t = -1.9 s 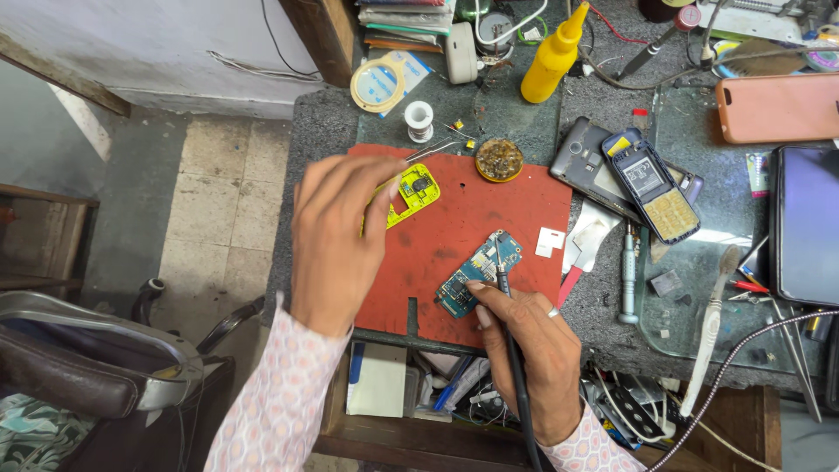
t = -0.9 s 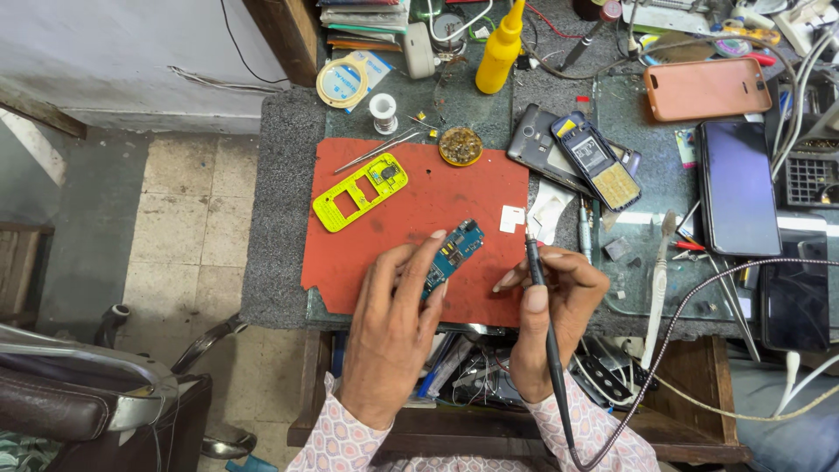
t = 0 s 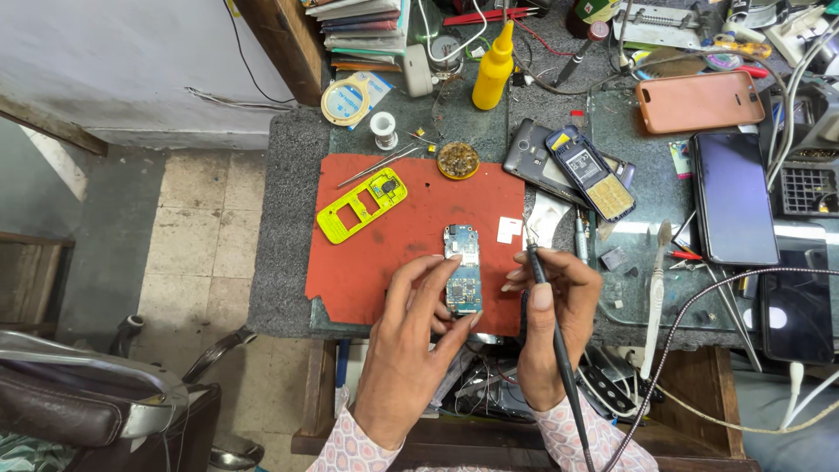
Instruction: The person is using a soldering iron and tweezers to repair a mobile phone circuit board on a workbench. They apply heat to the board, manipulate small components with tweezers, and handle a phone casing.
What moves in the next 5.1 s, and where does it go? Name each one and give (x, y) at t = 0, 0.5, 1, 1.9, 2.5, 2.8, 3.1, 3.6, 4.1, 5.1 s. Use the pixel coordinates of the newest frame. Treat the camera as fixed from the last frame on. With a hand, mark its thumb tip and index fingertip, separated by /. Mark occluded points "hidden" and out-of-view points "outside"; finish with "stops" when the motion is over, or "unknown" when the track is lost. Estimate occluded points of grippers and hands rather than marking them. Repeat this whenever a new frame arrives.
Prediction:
black soldering iron: (553, 328) (547, 330) (546, 324) (552, 324) (552, 327) (551, 329) (553, 332) (558, 340) (563, 361) (564, 358)
metal tweezers: (379, 165) (389, 153) (417, 144) (451, 152) (451, 154) (451, 157) (448, 160) (442, 274) (458, 293) (459, 294)
left hand: (475, 322)/(456, 256) (390, 157)/(379, 146) (400, 162)/(409, 140) (423, 178)/(447, 143) (425, 174)/(448, 145) (425, 174)/(451, 148) (433, 166)/(451, 150) (420, 288)/(433, 259) (442, 313)/(452, 281) (439, 316)/(453, 281)
right hand: (539, 288)/(546, 256) (531, 283)/(529, 257) (530, 284)/(526, 259) (532, 286)/(524, 260) (530, 290)/(522, 263) (530, 292)/(522, 264) (532, 294)/(522, 269) (516, 297)/(523, 275) (508, 319)/(512, 302) (505, 318)/(511, 299)

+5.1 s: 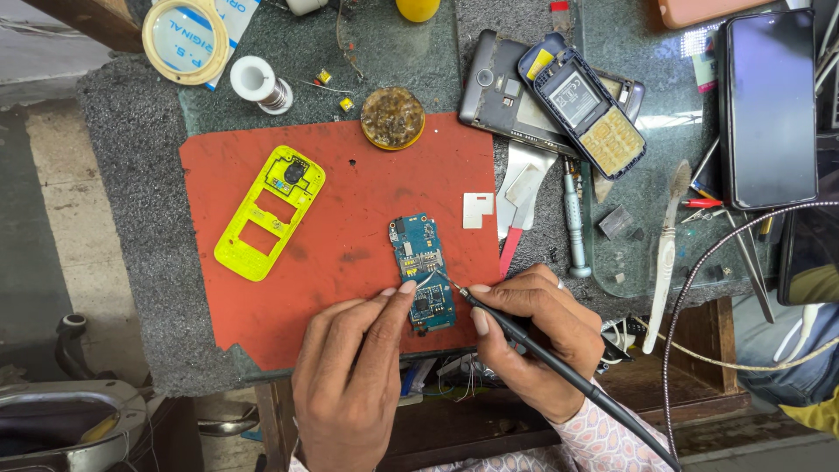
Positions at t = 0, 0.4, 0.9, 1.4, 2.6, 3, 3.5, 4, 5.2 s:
metal tweezers: (417, 286) (415, 289) (414, 290) (414, 291) (411, 291) (413, 290) (411, 290) (409, 292) (405, 299)

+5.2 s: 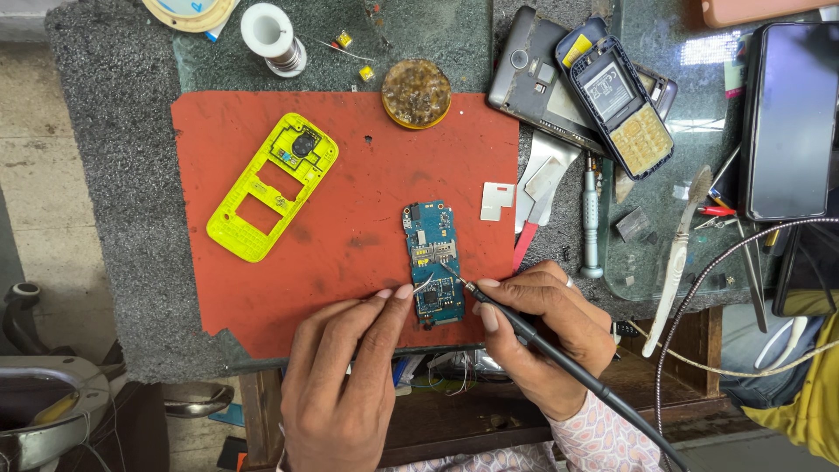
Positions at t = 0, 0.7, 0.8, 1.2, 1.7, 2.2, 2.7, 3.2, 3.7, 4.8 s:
black soldering iron: (565, 362) (566, 360) (572, 363) (580, 361) (568, 348) (568, 343) (567, 344) (568, 347) (581, 360) (574, 364)
metal tweezers: (414, 290) (414, 288) (413, 287) (401, 228) (410, 78) (411, 71) (414, 71) (418, 74) (414, 277) (421, 274)
left hand: (389, 324)/(403, 286) (390, 321)/(403, 284) (389, 319)/(400, 284) (380, 257)/(379, 224) (385, 112)/(399, 78) (385, 115)/(407, 57) (386, 114)/(409, 60) (400, 99)/(410, 75) (386, 294)/(394, 269) (401, 303)/(409, 271)
right hand: (485, 299)/(492, 278) (488, 299)/(496, 280) (492, 301)/(501, 283) (508, 298)/(512, 285) (505, 298)/(509, 280) (507, 295)/(513, 278) (505, 296)/(512, 277) (505, 298)/(513, 279) (508, 299)/(515, 286) (490, 303)/(499, 283)

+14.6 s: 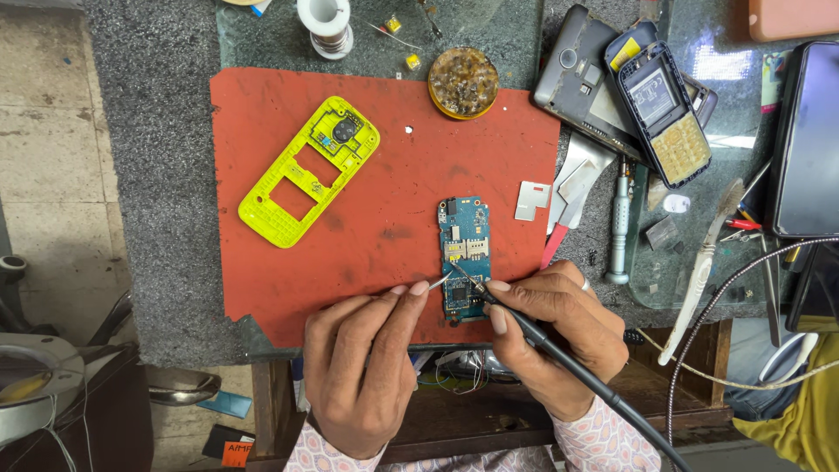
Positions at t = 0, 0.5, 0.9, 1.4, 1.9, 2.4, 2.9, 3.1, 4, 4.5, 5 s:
black soldering iron: (572, 364) (572, 364) (572, 364) (572, 364) (572, 365) (578, 368) (576, 366) (576, 366) (579, 365) (610, 361) (610, 377)
metal tweezers: (431, 285) (431, 284) (431, 285) (431, 285) (432, 284) (432, 284) (433, 284) (433, 283) (433, 282) (421, 284) (415, 291)
left hand: (392, 317)/(413, 284) (389, 319)/(413, 283) (391, 316)/(413, 283) (391, 317)/(414, 283) (393, 315)/(415, 283) (391, 317)/(414, 282) (391, 317)/(414, 282) (392, 316)/(413, 282) (393, 316)/(415, 281) (404, 297)/(409, 280) (398, 297)/(401, 287)
right hand: (491, 306)/(506, 290) (492, 305)/(506, 290) (492, 305)/(507, 290) (492, 305)/(507, 290) (492, 306)/(507, 291) (498, 306)/(510, 292) (496, 304)/(510, 288) (496, 305)/(511, 289) (499, 301)/(514, 289) (539, 298)/(539, 286) (555, 310)/(549, 285)

